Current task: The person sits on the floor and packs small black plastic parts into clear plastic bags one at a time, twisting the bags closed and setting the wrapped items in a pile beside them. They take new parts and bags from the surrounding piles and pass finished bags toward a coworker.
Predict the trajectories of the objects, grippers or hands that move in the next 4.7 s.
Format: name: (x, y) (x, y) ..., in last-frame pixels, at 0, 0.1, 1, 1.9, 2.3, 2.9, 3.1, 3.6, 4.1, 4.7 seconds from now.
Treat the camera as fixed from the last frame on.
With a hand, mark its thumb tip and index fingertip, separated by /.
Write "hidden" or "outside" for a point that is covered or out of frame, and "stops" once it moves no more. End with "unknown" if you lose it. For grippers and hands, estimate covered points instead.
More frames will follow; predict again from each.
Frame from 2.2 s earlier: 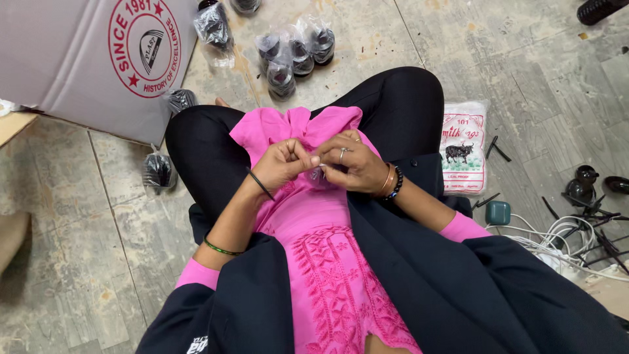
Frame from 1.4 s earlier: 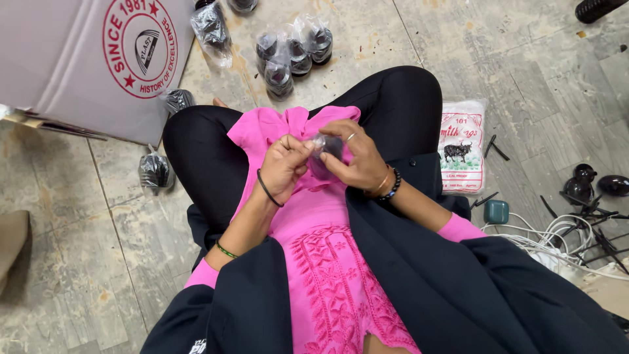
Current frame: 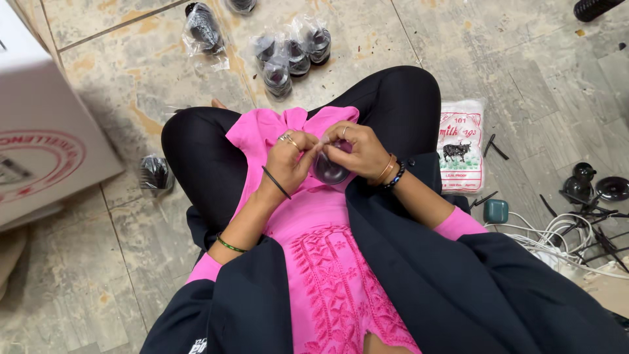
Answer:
clear bag of black plastic parts: (331, 166) (331, 164) (323, 158) (294, 144) (99, 199) hidden hidden hidden hidden hidden
clear bag with stack of black plastic discs: (203, 29) (203, 29) (203, 29) hidden hidden hidden hidden hidden hidden (242, 27)
clear bag of round black parts: (240, 4) (240, 4) (240, 4) (240, 4) (240, 4) (240, 4) (240, 4) (240, 4) (240, 4) (293, 30)
left hand: (318, 149)/(310, 152) (317, 150)/(311, 152) (306, 141)/(299, 141) (286, 144)/(276, 149) (67, 199)/(69, 212) (270, 103)/(255, 93) (265, 84)/(236, 69) (250, 85)/(235, 82) (250, 64)/(234, 63) (274, 80)/(235, 64)
right hand: (328, 149)/(326, 143) (326, 149)/(330, 143) (322, 143)/(322, 137) (307, 141)/(311, 135) (291, 149)/(292, 138) (303, 80)/(307, 72) outside outside (257, 31)/(246, 19) (243, 64)/(248, 50)

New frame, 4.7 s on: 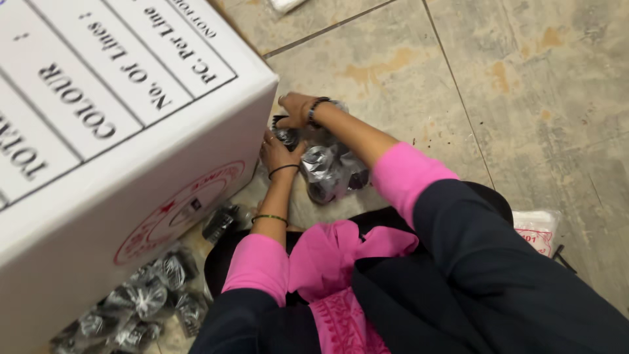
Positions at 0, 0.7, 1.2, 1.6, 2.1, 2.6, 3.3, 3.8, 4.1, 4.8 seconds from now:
clear bag with stack of black plastic discs: (285, 133) (287, 141) (292, 125) (342, 232) (367, 313) (375, 336) (382, 351) outside outside outside
left hand: (307, 141)/(264, 124) (306, 148)/(285, 139) (301, 135)/(292, 125) (322, 208)/(330, 183) (340, 290)/(335, 250) (341, 305)/(337, 301) (351, 323)/(347, 316) (345, 330)/(342, 323) (355, 327)/(352, 307) (362, 281)/(354, 262)
right hand: (275, 130)/(279, 107) (268, 139)/(285, 114) (282, 117)/(293, 95) (347, 232)/(348, 194) (372, 291)/(360, 263) (378, 311)/(359, 280) (382, 315)/(368, 290) (384, 338)/(372, 310) (387, 348)/(377, 325) (363, 328)/(336, 298)

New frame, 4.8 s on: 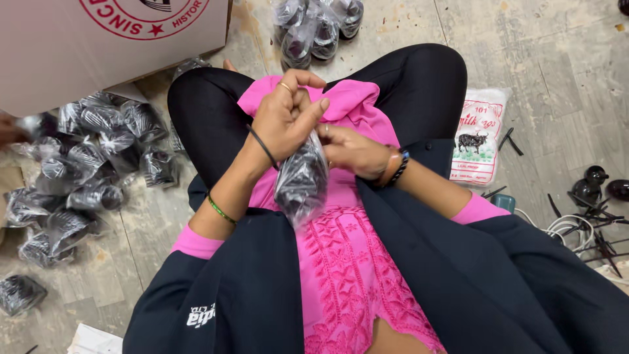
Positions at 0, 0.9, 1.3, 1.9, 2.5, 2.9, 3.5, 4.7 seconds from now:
clear bag with stack of black plastic discs: (302, 179) (294, 155) (295, 151) (297, 161) (311, 143) (308, 133) (313, 139) (317, 134)
left hand: (321, 105)/(315, 87) (307, 147)/(297, 116) (312, 154)/(295, 120) (301, 162)/(297, 144) (300, 176)/(293, 168) (287, 144)/(277, 141) (295, 137)/(289, 126) (317, 130)/(305, 135)
right hand: (319, 157)/(298, 140) (324, 147)/(324, 133) (318, 155)/(319, 152) (340, 149)/(338, 142) (334, 167)/(332, 149) (351, 141)/(350, 134) (345, 132)/(349, 125) (324, 139)/(324, 116)

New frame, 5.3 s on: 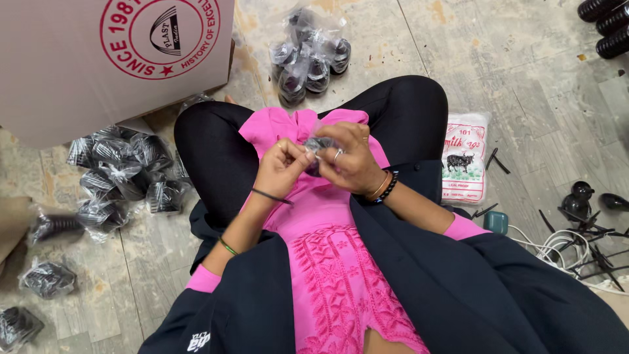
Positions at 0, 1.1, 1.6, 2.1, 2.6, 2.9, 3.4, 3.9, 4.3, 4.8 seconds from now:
clear bag with stack of black plastic discs: (317, 155) (311, 144) (307, 143) (325, 160) (315, 153) (317, 164) (318, 151) (303, 141) (120, 169) hidden
left hand: (311, 153)/(302, 156) (307, 145)/(300, 149) (300, 136)/(297, 143) (321, 150)/(313, 153) (311, 149)/(308, 149) (312, 151)/(305, 150) (306, 143)/(301, 144) (287, 145)/(280, 150) (119, 168)/(115, 172) (277, 82)/(282, 89)
right hand: (322, 162)/(321, 156) (322, 150)/(323, 140) (319, 159)/(319, 155) (330, 150)/(327, 140) (320, 150)/(325, 146) (321, 159)/(322, 154) (319, 146)/(321, 140) (312, 141)/(316, 136) (320, 114)/(321, 111) (300, 84)/(304, 93)

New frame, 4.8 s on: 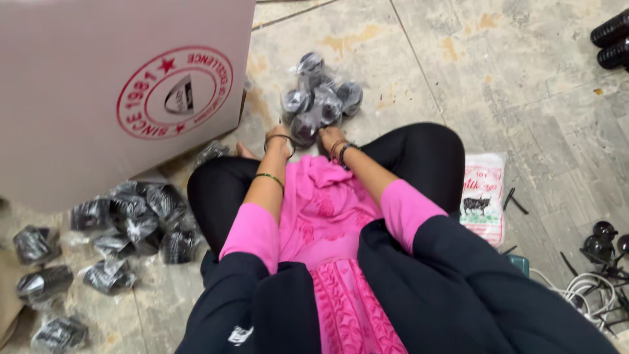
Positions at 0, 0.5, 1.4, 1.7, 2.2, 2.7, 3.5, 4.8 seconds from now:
clear bag of black plastic parts: (305, 127) (309, 139) (340, 212) (338, 222) (312, 240) (326, 210) (332, 226) (339, 242)
left hand: (286, 117)/(290, 123) (303, 121)/(314, 127) (321, 178)/(315, 178) (321, 181)/(316, 185) (331, 171)/(316, 173) (305, 196)/(291, 188) (311, 194)/(299, 190) (330, 189)/(322, 192)
right hand: (310, 120)/(313, 126) (316, 127)/(308, 131) (324, 203)/(323, 165) (331, 216)/(324, 183) (323, 206)/(314, 196) (355, 180)/(361, 167) (357, 179)/(363, 176) (336, 203)/(333, 178)

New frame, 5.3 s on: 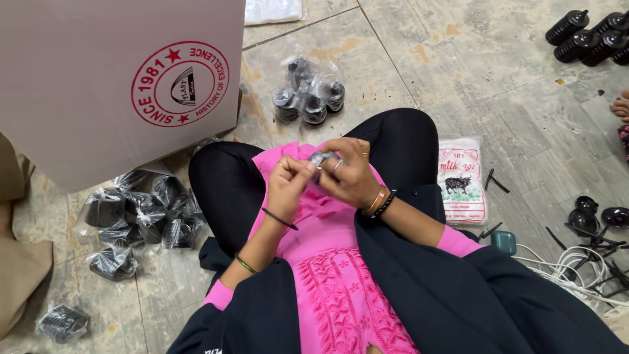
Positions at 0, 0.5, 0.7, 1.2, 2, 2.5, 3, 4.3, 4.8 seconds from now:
clear bag of black plastic parts: (322, 166) (348, 192) (344, 156) (327, 160) (331, 182) (320, 177) (319, 179) (305, 158) (152, 203)
left hand: (311, 168)/(304, 172) (339, 170)/(332, 173) (346, 169)/(336, 170) (320, 162)/(312, 166) (328, 178)/(322, 179) (315, 171)/(310, 168) (312, 171)/(305, 167) (303, 165)/(294, 167) (107, 219)/(95, 225)
right hand: (319, 174)/(323, 166) (344, 168)/(344, 168) (353, 168)/(354, 162) (341, 158)/(345, 156) (331, 169)/(334, 166) (323, 173)/(324, 168) (317, 171)/(323, 168) (309, 162)/(311, 156) (311, 141)/(325, 131)

